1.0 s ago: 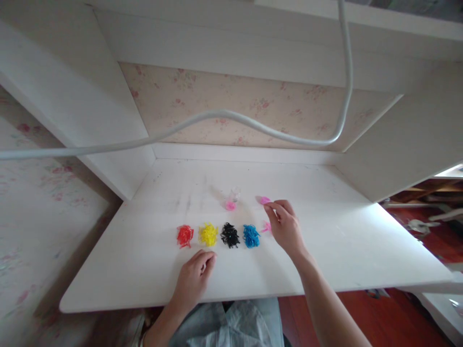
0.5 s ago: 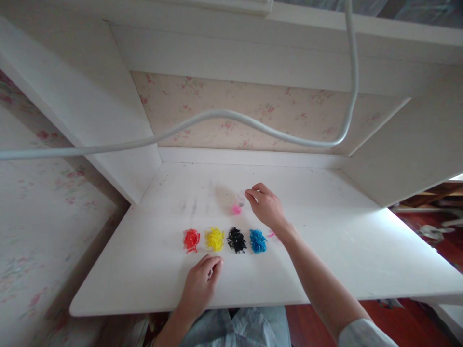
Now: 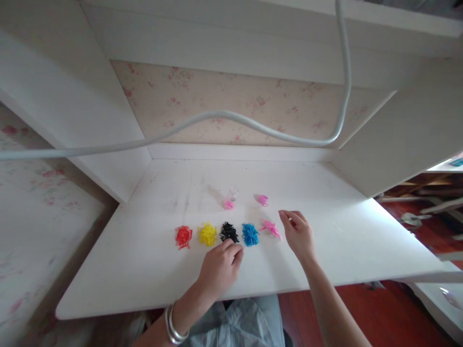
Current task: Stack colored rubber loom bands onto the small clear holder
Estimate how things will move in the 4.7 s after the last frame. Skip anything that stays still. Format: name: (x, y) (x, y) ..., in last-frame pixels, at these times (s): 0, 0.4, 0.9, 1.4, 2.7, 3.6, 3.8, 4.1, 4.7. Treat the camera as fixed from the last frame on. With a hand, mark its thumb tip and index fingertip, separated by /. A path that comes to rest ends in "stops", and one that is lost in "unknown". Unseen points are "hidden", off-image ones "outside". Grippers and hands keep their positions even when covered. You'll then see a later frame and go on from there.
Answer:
pink loom band: hidden hidden (262, 219) (232, 191) hidden hidden hidden hidden hidden
pink loom band: hidden hidden (280, 237) (285, 236) (244, 192) hidden hidden hidden hidden
left hand: (241, 250)/(244, 254) (263, 229)/(262, 231) (261, 222)/(261, 225) (231, 189)/(230, 190) (215, 256)/(219, 258) (226, 256)/(230, 260) (251, 252)/(253, 256) (270, 238)/(267, 241) (264, 219)/(265, 221)
right hand: (283, 213)/(278, 215) (287, 240)/(282, 240) (285, 240)/(280, 238) (292, 241)/(287, 240) (251, 194)/(246, 194) (282, 208)/(278, 211) (289, 228)/(285, 229) (282, 235)/(278, 231) (286, 234)/(281, 233)

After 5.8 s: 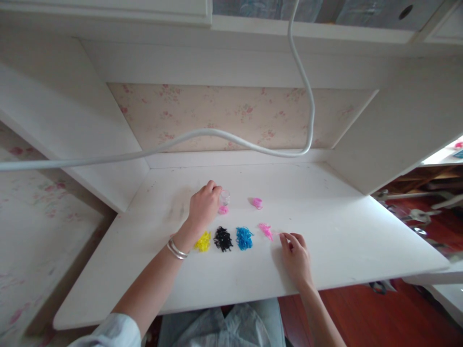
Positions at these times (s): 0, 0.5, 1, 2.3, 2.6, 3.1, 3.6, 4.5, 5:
pink loom band: (277, 234) (277, 235) (238, 205) hidden hidden hidden hidden hidden hidden
left hand: (218, 194)/(220, 195) (214, 196)/(217, 197) (202, 261)/(208, 260) (227, 262)/(232, 266) (262, 254)/(259, 256) (268, 235)/(270, 233) (266, 235)/(272, 229) (264, 236)/(268, 234) (257, 235)/(261, 234)
right hand: (282, 237)/(280, 237) (283, 236)/(280, 237) (244, 206)/(241, 206) (278, 228)/(277, 232) (276, 237)/(274, 238) (275, 241)/(271, 237) (274, 240)/(271, 237) (272, 238)/(270, 232) (270, 236)/(270, 232)

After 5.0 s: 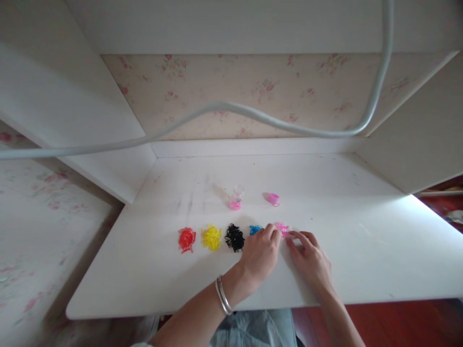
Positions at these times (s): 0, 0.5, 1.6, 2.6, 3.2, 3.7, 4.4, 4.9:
pink loom band: hidden (280, 232) (239, 191) (243, 192) hidden hidden hidden hidden
pink loom band: hidden hidden hidden (285, 240) (285, 238) (244, 191) hidden hidden
left hand: (277, 240)/(280, 238) (278, 240)/(282, 234) (235, 190)/(239, 191) (241, 191)/(241, 190) (235, 194)/(230, 195) (214, 272)/(211, 283) (224, 273)/(224, 279) (279, 252)/(279, 254)
right hand: (290, 239)/(289, 234) (288, 248)/(286, 235) (288, 244)/(284, 238) (289, 245)/(284, 242) (292, 242)/(287, 239) (250, 193)/(246, 193) (284, 212)/(280, 214) (289, 243)/(286, 230)

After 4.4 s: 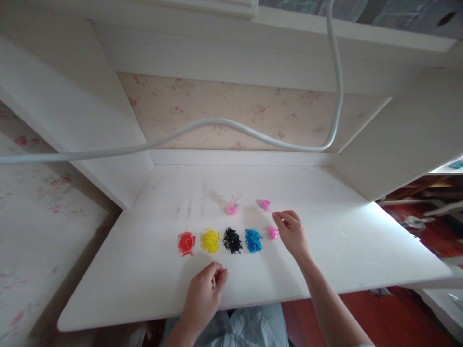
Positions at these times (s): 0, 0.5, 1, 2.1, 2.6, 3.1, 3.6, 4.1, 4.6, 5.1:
pink loom band: hidden hidden (274, 231) (238, 196) (239, 197) hidden hidden hidden hidden hidden
pink loom band: hidden hidden hidden (280, 241) (280, 239) (282, 225) (241, 194) hidden hidden hidden
left hand: (225, 271)/(225, 277) (272, 250)/(273, 253) (271, 239)/(273, 238) (238, 195)/(235, 198) (237, 198)/(237, 199) (229, 267)/(229, 269) (225, 270)/(228, 273) (227, 270)/(231, 273) (270, 245)/(270, 246) (264, 230)/(268, 231)
right hand: (276, 215)/(273, 217) (280, 243)/(277, 232) (283, 241)/(279, 237) (286, 243)/(281, 242) (286, 243)/(280, 242) (288, 228)/(283, 228) (246, 194)/(243, 194) (266, 205)/(263, 205) (284, 233)/(278, 230) (295, 232)/(289, 232)

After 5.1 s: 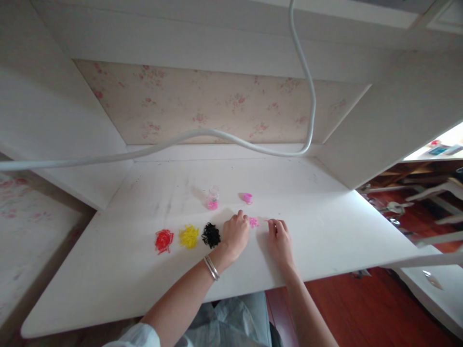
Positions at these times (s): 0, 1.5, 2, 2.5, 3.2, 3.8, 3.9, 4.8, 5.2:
pink loom band: (265, 221) (255, 210) (215, 184) hidden hidden hidden hidden hidden hidden
pink loom band: hidden hidden hidden hidden hidden (265, 222) (264, 222) (265, 223) (234, 201)
left hand: (241, 222)/(246, 223) (211, 232)/(214, 234) (206, 259)/(213, 259) (209, 260)/(216, 261) (252, 228)/(253, 226) (243, 215)/(242, 217) (233, 204)/(233, 206) (203, 193)/(206, 195) (195, 259)/(200, 261)
right hand: (271, 223)/(267, 223) (262, 212)/(257, 212) (220, 186)/(218, 186) (240, 190)/(237, 190) (261, 227)/(257, 225) (271, 224)/(268, 227) (271, 224)/(267, 227) (272, 225)/(268, 228) (240, 201)/(236, 201)

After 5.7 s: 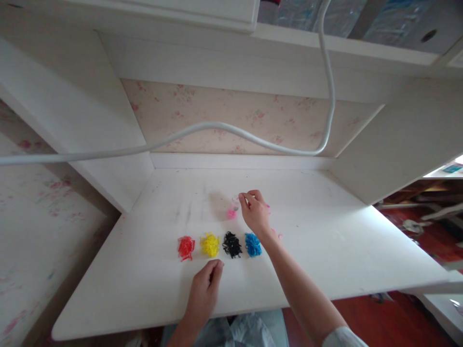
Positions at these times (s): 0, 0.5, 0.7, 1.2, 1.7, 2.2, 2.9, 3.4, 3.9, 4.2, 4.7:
pink loom band: hidden hidden hidden (266, 228) (261, 221) (239, 196) hidden hidden hidden hidden hidden
pink loom band: hidden hidden hidden (282, 236) (285, 236) (287, 237) (260, 204) (238, 198) hidden hidden hidden
left hand: (221, 264)/(224, 272) (236, 256)/(239, 258) (256, 242)/(256, 245) (266, 230)/(264, 233) (262, 223)/(260, 224) (236, 197)/(236, 198) (226, 232)/(228, 234) (223, 271)/(228, 273) (231, 270)/(235, 273) (253, 254)/(255, 257) (269, 235)/(268, 233)
right hand: (242, 196)/(238, 196) (281, 220)/(277, 220) (289, 239)/(286, 233) (287, 240)/(282, 237) (291, 241)/(286, 239) (294, 242)/(288, 241) (266, 206)/(260, 205) (242, 199)/(238, 199) (275, 211)/(269, 212) (281, 235)/(276, 229) (283, 234)/(277, 233)

